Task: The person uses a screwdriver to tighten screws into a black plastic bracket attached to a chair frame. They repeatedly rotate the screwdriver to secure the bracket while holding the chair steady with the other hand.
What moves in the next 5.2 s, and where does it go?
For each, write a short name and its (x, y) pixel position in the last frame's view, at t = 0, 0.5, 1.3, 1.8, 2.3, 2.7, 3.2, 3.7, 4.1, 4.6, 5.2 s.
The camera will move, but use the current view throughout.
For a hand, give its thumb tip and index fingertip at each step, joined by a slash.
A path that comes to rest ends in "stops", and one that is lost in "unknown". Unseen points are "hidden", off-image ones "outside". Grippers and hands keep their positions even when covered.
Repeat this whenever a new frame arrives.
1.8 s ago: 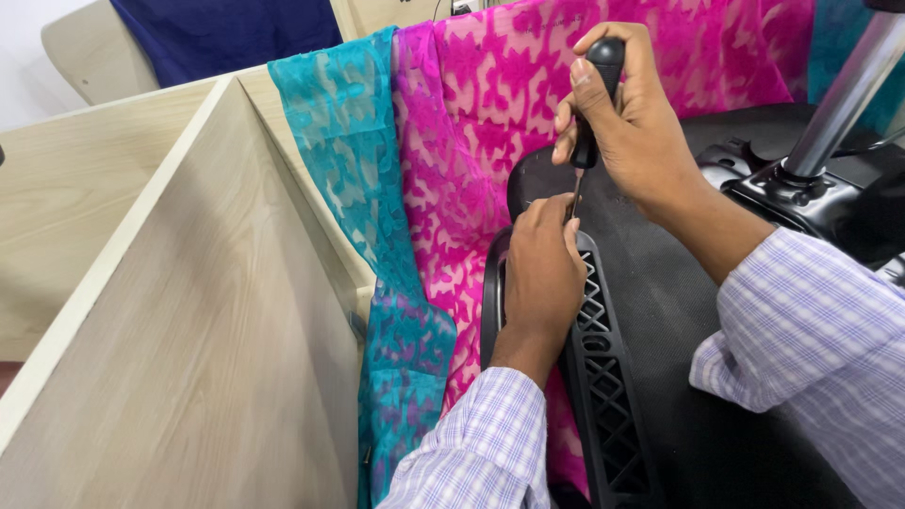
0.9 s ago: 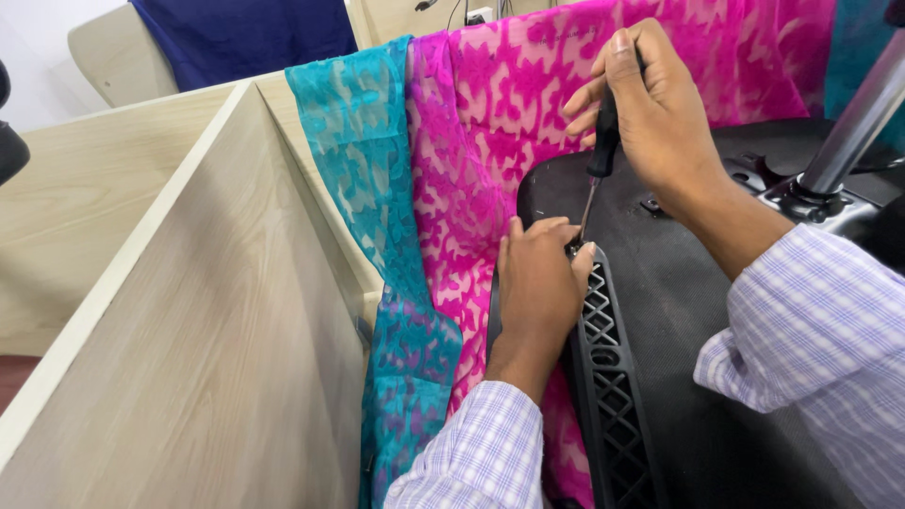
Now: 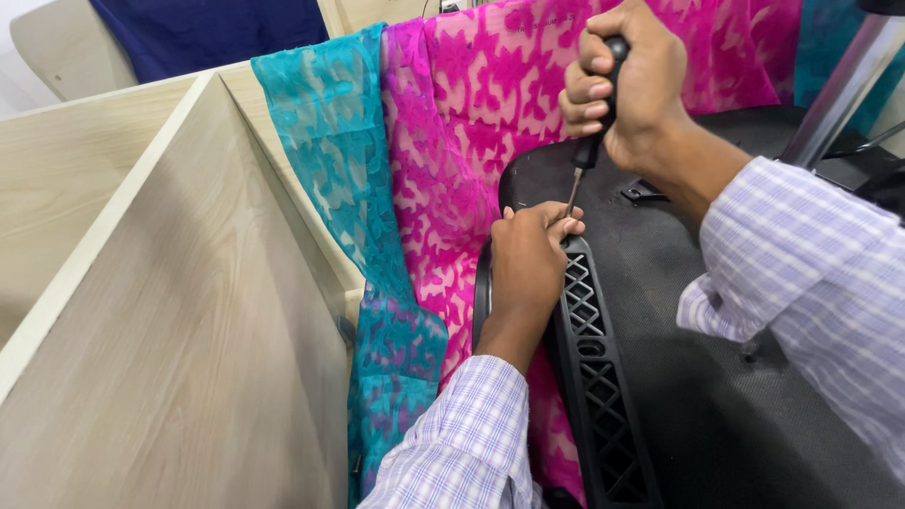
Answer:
black-handled screwdriver: (594, 124) (568, 126) (571, 120) (573, 122) (584, 124) (587, 127) (586, 132) (594, 130) (579, 130) (575, 130) (555, 128)
right hand: (599, 15)/(616, 66) (552, 83)/(555, 41) (545, 80)/(559, 46) (542, 84)/(554, 63) (560, 36)/(561, 52) outside/(587, 74) outside/(590, 74) outside/(610, 71) outside/(595, 68) (596, 30)/(559, 48) (559, 34)/(535, 64)

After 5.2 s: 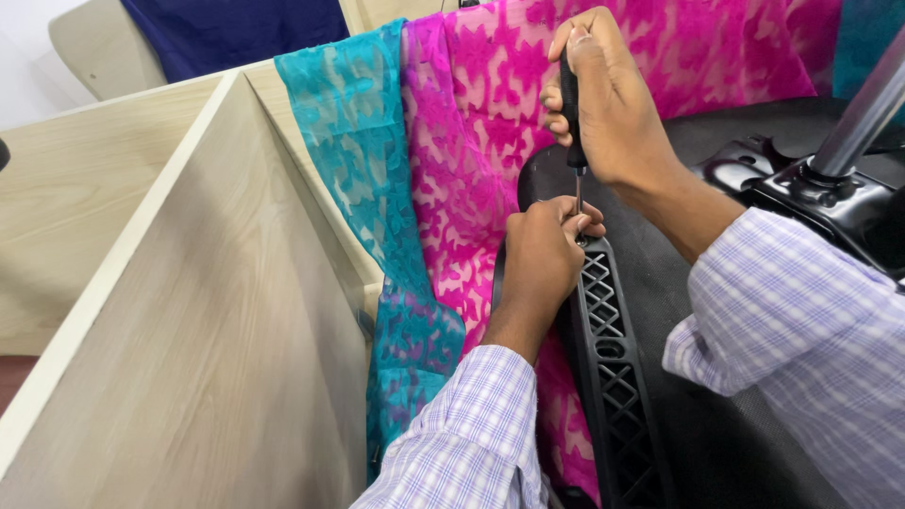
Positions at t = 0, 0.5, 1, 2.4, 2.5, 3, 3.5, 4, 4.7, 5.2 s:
black-handled screwdriver: (574, 127) (585, 131) (601, 130) (595, 133) (595, 132) (577, 130) (583, 130) (592, 118) (598, 120) (566, 128)
left hand: (584, 213)/(594, 217) (580, 214)/(596, 215) (577, 217)/(590, 209) (589, 221)/(592, 215) (592, 217)/(573, 187) (573, 213)/(583, 210) (571, 214)/(585, 219) (572, 208)/(587, 204) stops
right hand: (580, 32)/(554, 63) (592, 41)/(575, 34) (632, 17)/(607, 56) outside/(601, 69) outside/(599, 72) (593, 28)/(569, 29) (637, 30)/(614, 21) outside/(600, 61) (584, 47)/(575, 42) (564, 36)/(556, 79)

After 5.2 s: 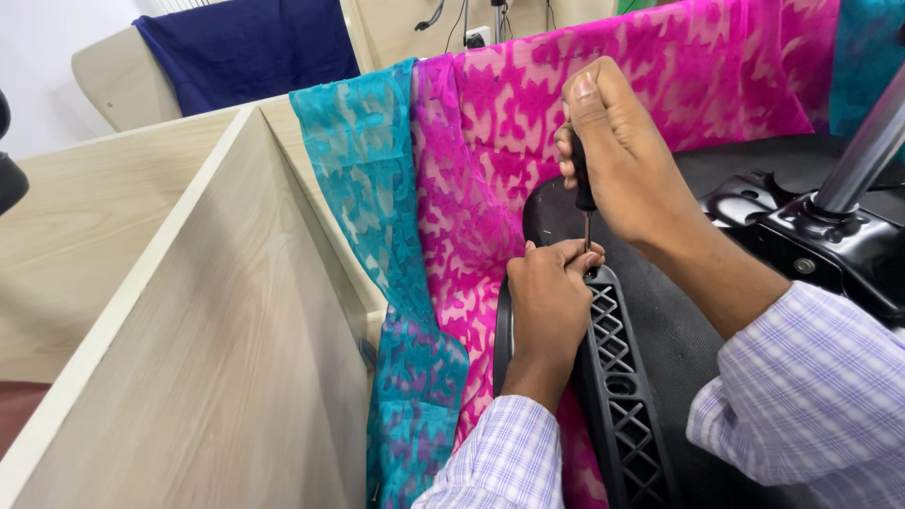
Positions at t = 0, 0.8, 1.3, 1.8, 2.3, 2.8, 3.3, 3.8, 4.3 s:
black-handled screwdriver: (583, 170) (611, 165) (674, 169) (644, 173) (628, 171) (635, 163) stops
left hand: (587, 251)/(598, 246) (588, 257)/(592, 246) (605, 288)/(524, 237) (604, 291)/(524, 242) (602, 293)/(520, 241) (605, 292)/(523, 239) (611, 290)/(524, 235) (605, 254)/(598, 252) (602, 245)/(606, 237)
right hand: (581, 82)/(572, 122) (596, 117)/(607, 92) (692, 120)/(725, 97) (645, 131)/(667, 86) (614, 112)/(630, 97) (664, 68)/(640, 103) (657, 45)/(637, 86) (663, 51)/(634, 88) (644, 54)/(626, 103)

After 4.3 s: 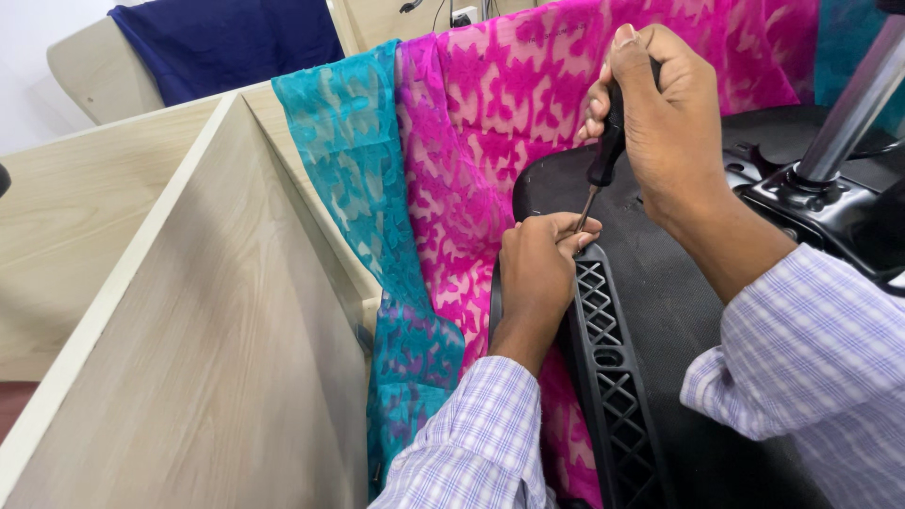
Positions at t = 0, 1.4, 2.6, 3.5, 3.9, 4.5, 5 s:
right hand: (624, 31)/(607, 82) (620, 41)/(604, 77) (648, 31)/(620, 75) (643, 36)/(615, 80) (637, 41)/(611, 90) (632, 36)/(606, 86) (608, 24)/(593, 83)

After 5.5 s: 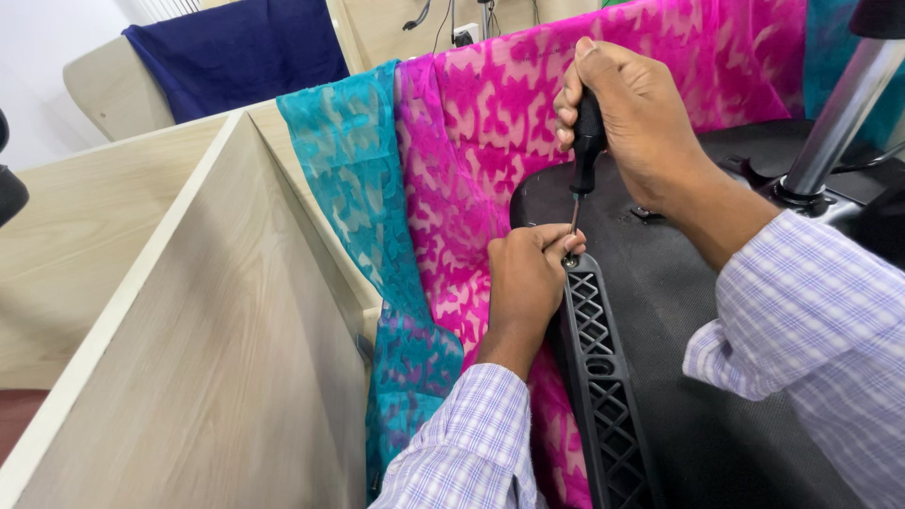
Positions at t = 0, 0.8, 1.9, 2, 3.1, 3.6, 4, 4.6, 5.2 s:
black-handled screwdriver: (587, 158) (582, 156) (582, 159) (578, 159) (597, 155) (601, 151) (625, 152) (613, 159) (605, 158)
right hand: (585, 45)/(573, 101) (578, 44)/(574, 97) (588, 28)/(579, 97) (585, 31)/(565, 98) (628, 29)/(602, 97) (638, 24)/(610, 100) (680, 32)/(648, 86) (663, 46)/(631, 108) (642, 42)/(624, 111)

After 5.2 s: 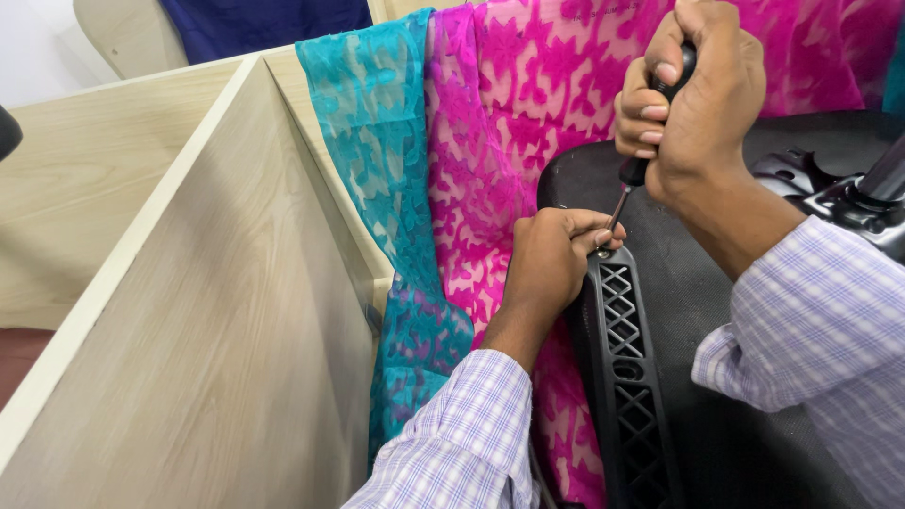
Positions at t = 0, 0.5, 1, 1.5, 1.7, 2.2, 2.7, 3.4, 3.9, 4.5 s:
black-handled screwdriver: (648, 141) (629, 133) (619, 143) (640, 131) (642, 134) (611, 136) (610, 131) (608, 129) (641, 132) (619, 142)
right hand: (707, 10)/(676, 89) outside/(667, 60) outside/(631, 80) outside/(657, 60) outside/(665, 60) (602, 5)/(648, 59) outside/(605, 65) outside/(606, 64) outside/(663, 62) (631, 8)/(608, 76)

